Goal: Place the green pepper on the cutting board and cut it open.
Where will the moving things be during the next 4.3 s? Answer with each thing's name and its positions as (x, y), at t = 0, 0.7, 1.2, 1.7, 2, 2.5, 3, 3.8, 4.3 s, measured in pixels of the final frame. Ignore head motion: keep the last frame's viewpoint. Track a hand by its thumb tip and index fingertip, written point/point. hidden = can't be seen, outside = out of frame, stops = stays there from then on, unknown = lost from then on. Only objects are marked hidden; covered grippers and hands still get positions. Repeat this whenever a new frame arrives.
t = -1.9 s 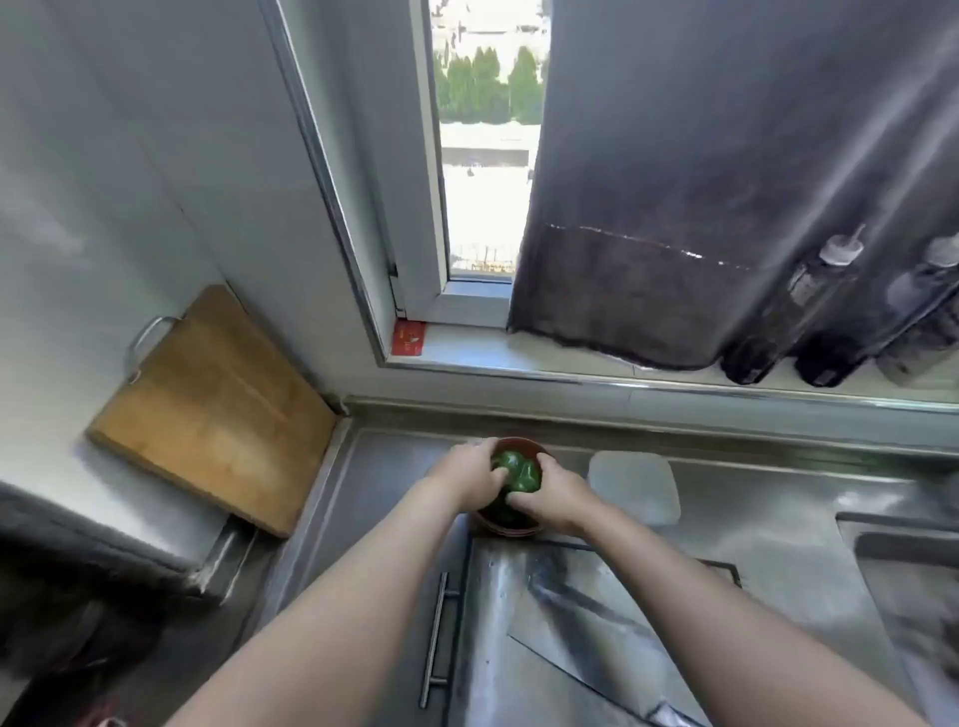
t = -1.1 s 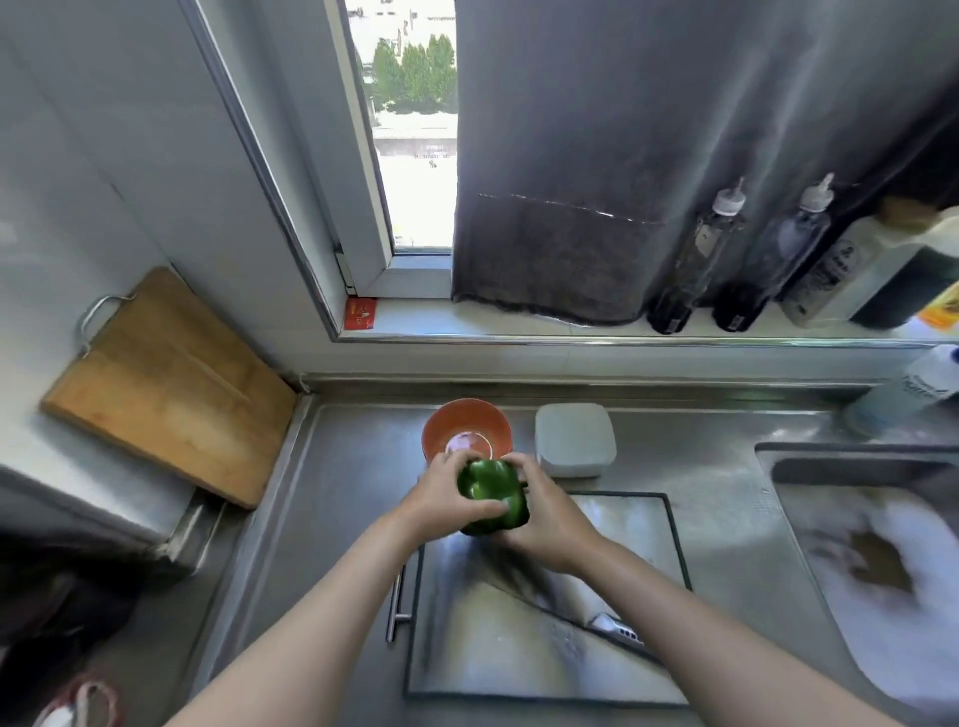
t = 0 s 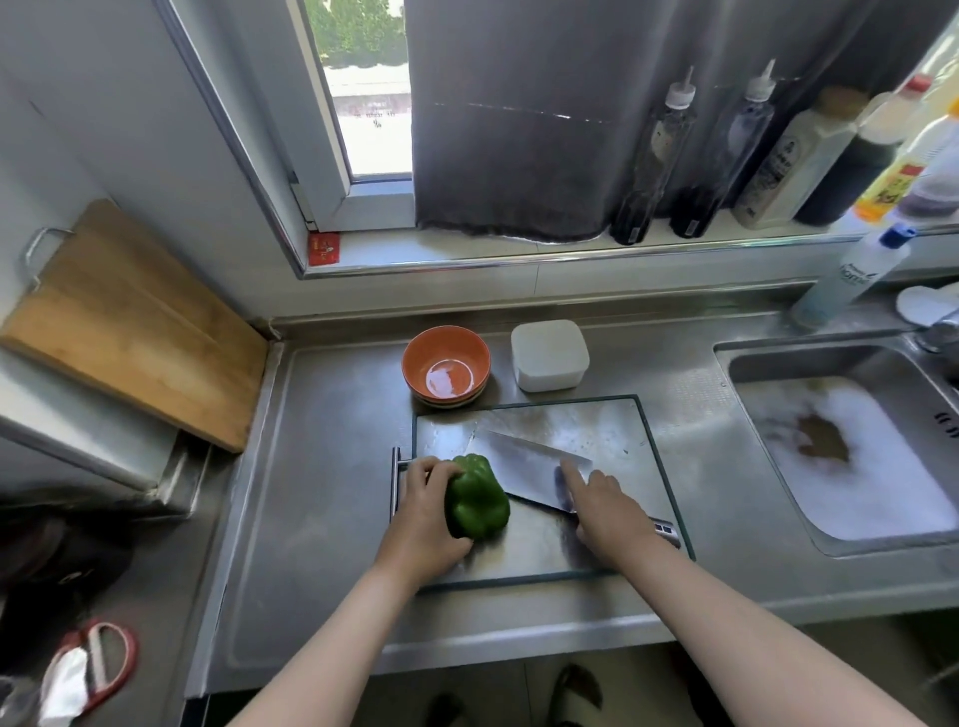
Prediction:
green bell pepper: (475, 499) (469, 501) (502, 493) (477, 479) (479, 487) (480, 495) (486, 489) stops
steel cleaver: (545, 475) (521, 471) (514, 452) (510, 411) (490, 415) (480, 441) (461, 467) stops
left hand: (466, 535)/(462, 476) (471, 501)/(441, 470) (508, 507)/(495, 464) (462, 465)/(450, 465) (463, 479)/(459, 458) (487, 516)/(458, 476) (482, 516)/(475, 492) stops
right hand: (586, 518)/(567, 455) (572, 503)/(566, 519) (556, 482)/(554, 500) (555, 442)/(550, 456) (538, 441)/(536, 461) (523, 464)/(522, 485) (536, 504)/(517, 502) stops

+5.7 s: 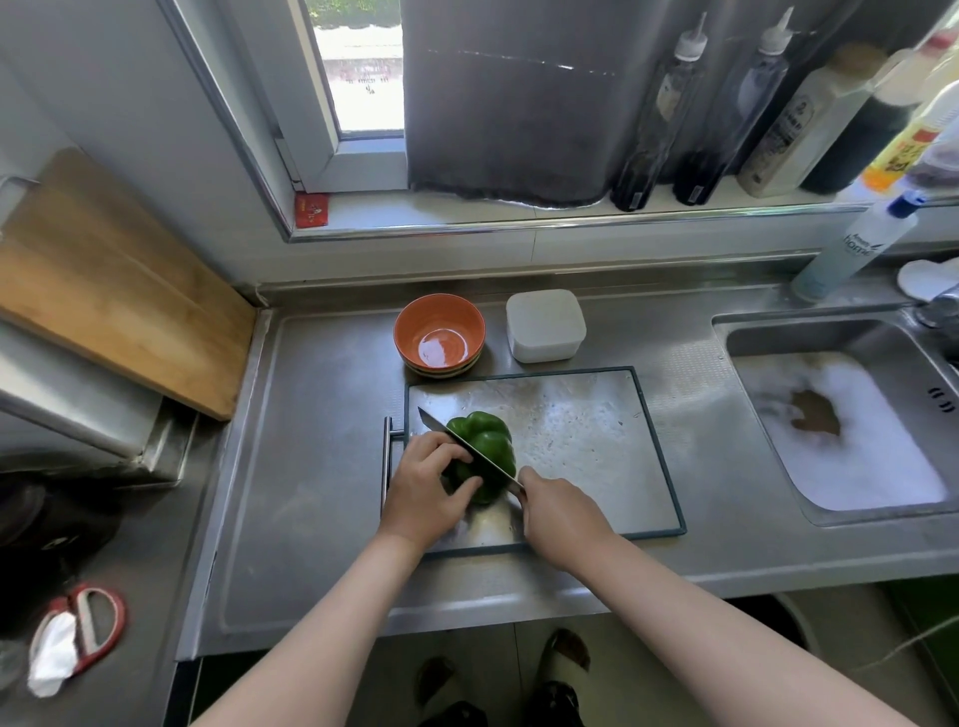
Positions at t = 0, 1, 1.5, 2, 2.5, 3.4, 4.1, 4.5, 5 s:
green bell pepper: (481, 454) (477, 449) (476, 444) (485, 442) (499, 433) (514, 423) (512, 433) (511, 436) (507, 440)
steel cleaver: (478, 454) (473, 450) (472, 441) (541, 395) (558, 420) (566, 419) stops
left hand: (479, 483)/(468, 460) (481, 486)/(460, 457) (476, 478)/(453, 450) (491, 465)/(466, 408) (509, 461)/(482, 404) (520, 451)/(491, 409) (508, 477)/(489, 420) (504, 478)/(480, 425) (494, 482)/(474, 432)
right hand: (526, 493)/(530, 500) (532, 491)/(527, 489) (519, 470)/(520, 475) (590, 423)/(590, 429) (611, 460)/(593, 441) (515, 452)/(528, 402) (519, 460)/(534, 413) stops

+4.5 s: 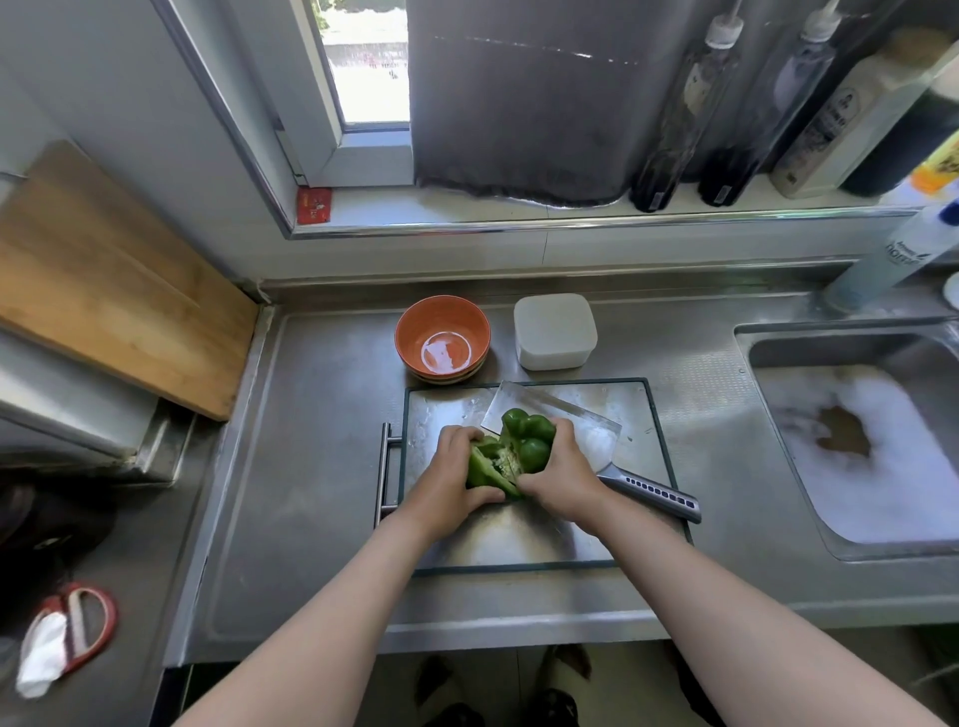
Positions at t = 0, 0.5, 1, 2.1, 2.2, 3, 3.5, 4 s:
green bell pepper: (511, 451) (507, 455) (500, 451) (505, 455) (506, 455) (500, 448) (473, 424) (471, 421)
left hand: (502, 495)/(480, 438) (492, 499)/(473, 444) (488, 500)/(460, 446) (502, 497)/(468, 434) (501, 498)/(472, 435) (486, 491)/(476, 442) (462, 451)/(451, 428) (475, 461)/(444, 411)
right hand: (518, 478)/(540, 430) (519, 482)/(540, 433) (515, 469)/(539, 429) (507, 476)/(537, 440) (505, 475)/(536, 439) (500, 422)/(535, 412) (596, 475)/(576, 418) (601, 481)/(598, 434)

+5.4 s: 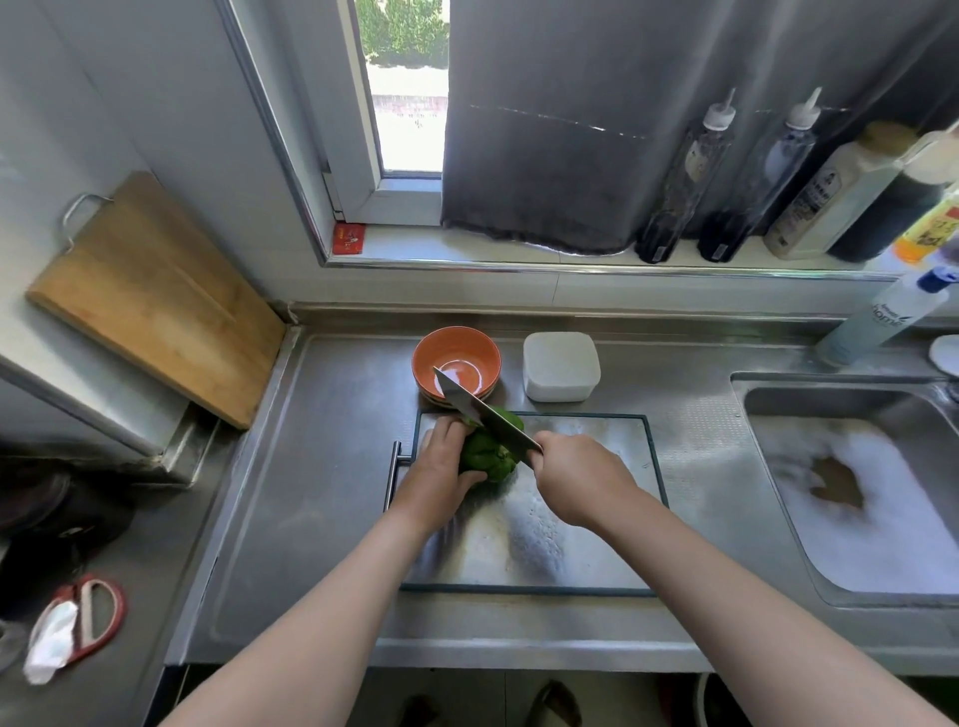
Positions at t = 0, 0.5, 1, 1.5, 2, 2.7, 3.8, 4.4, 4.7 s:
green bell pepper: (491, 448) (499, 449) (503, 449) (504, 455) (502, 454) (471, 446) (517, 471) (519, 463) (522, 455)
steel cleaver: (491, 420) (506, 423) (516, 424) (535, 438) (531, 435) (512, 419) (587, 454) stops
left hand: (483, 474)/(477, 432) (486, 468)/(486, 432) (492, 470)/(492, 434) (491, 468)/(495, 432) (508, 490)/(488, 425) (487, 465)/(450, 420) (529, 510)/(517, 439) (524, 505)/(522, 432) (527, 494)/(514, 423)
right hand: (538, 444)/(542, 464) (557, 461)/(554, 472) (555, 464)/(556, 481) (565, 470)/(567, 489) (562, 465)/(564, 487) (547, 452)/(554, 478) (519, 531)/(517, 410) (528, 505)/(520, 423) (527, 490)/(531, 413)

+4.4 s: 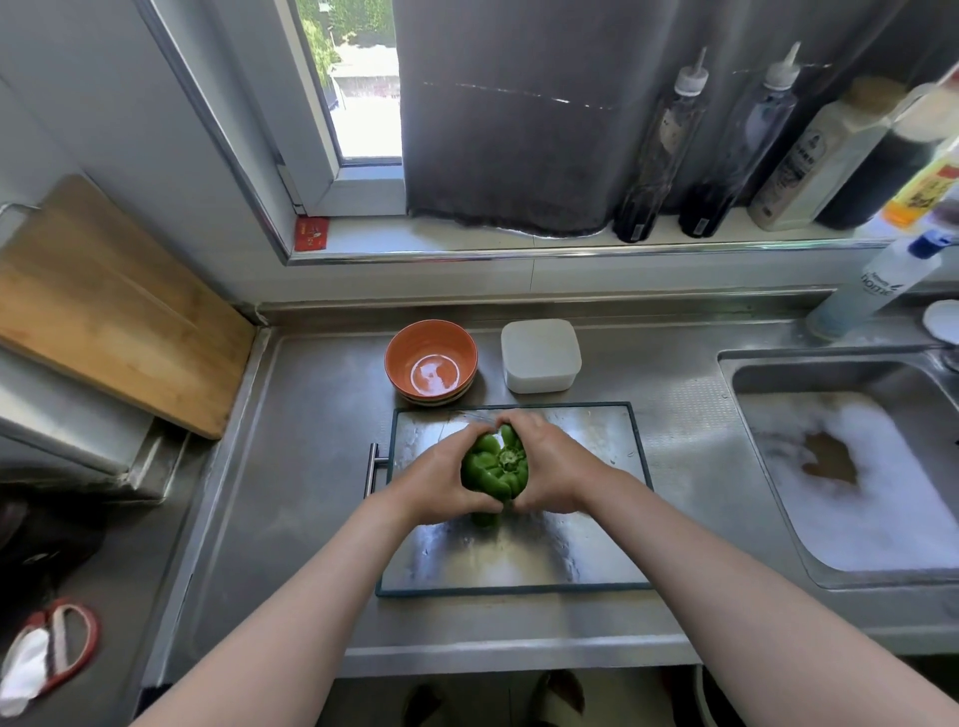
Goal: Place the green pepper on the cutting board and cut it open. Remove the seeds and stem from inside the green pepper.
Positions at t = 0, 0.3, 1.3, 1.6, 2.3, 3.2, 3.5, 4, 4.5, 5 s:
green bell pepper: (494, 463) (498, 454) (593, 430) (596, 452) (604, 459) (604, 459) (604, 459) (617, 461) (582, 468) (560, 456)
steel cleaver: (556, 457) (556, 457) (556, 457) (556, 457) (509, 472) (536, 431) (675, 414) (758, 399) (689, 393) (643, 400)
smaller green pepper half: hidden hidden (489, 463) (497, 472) (436, 502) (462, 484) (434, 494) stops
left hand: (500, 507)/(497, 430) (504, 495)/(490, 421) (508, 488)/(479, 422) (516, 504)/(487, 437) (445, 543)/(403, 474) (476, 515)/(431, 455) (582, 488)/(561, 418) (636, 487)/(601, 417) (569, 442)/(561, 431) (557, 466)/(550, 425)
right hand: (506, 506)/(495, 420) (505, 490)/(507, 409) (569, 461)/(626, 408) (579, 483)/(635, 413) (565, 504)/(547, 465) (588, 458)/(586, 477) (686, 450)/(677, 467) (727, 438)/(720, 454) (674, 435)/(671, 453) (641, 447)/(637, 463)

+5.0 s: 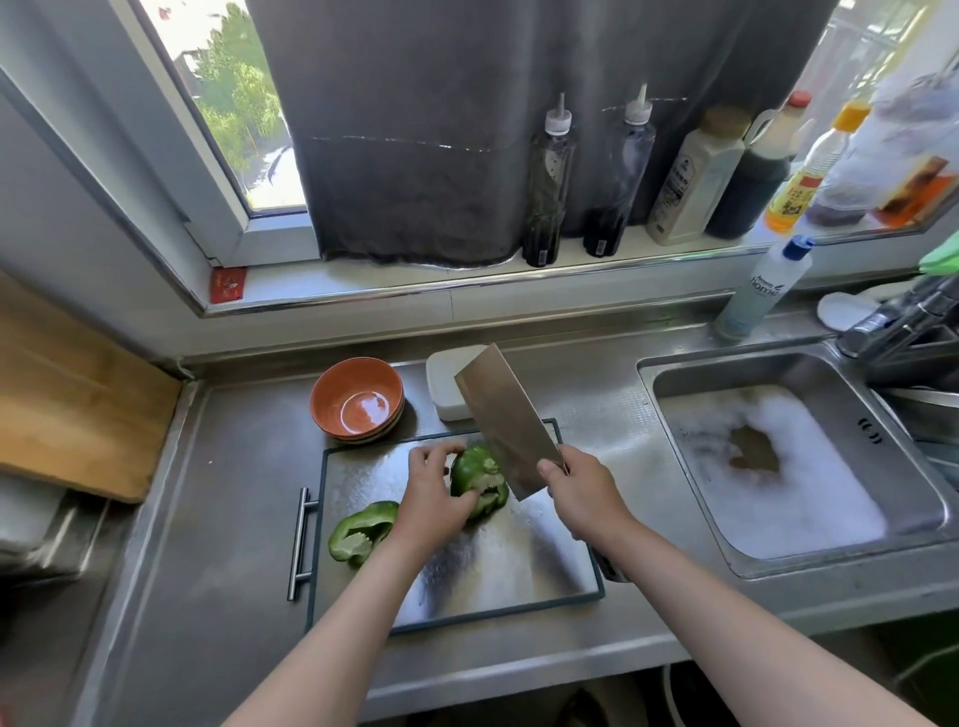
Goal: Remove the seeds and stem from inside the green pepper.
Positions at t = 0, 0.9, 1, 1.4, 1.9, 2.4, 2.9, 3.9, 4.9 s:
steel cleaver: (511, 424) (496, 429) (495, 429) (489, 428) (478, 431) (484, 443) (476, 430) (462, 428) (471, 452)
left hand: (477, 491)/(468, 451) (457, 473)/(442, 451) (457, 471)/(440, 447) (456, 470)/(441, 450) (453, 466)/(442, 450) (452, 463)/(444, 449) (465, 460)/(457, 447) (479, 464)/(454, 458) (492, 489)/(477, 475)
right hand: (549, 464)/(545, 480) (536, 473)/(530, 484) (534, 474)/(529, 488) (530, 472)/(526, 484) (520, 470)/(522, 487) (527, 475)/(528, 490) (515, 463)/(515, 476) (511, 466)/(516, 474) (526, 481)/(530, 487)

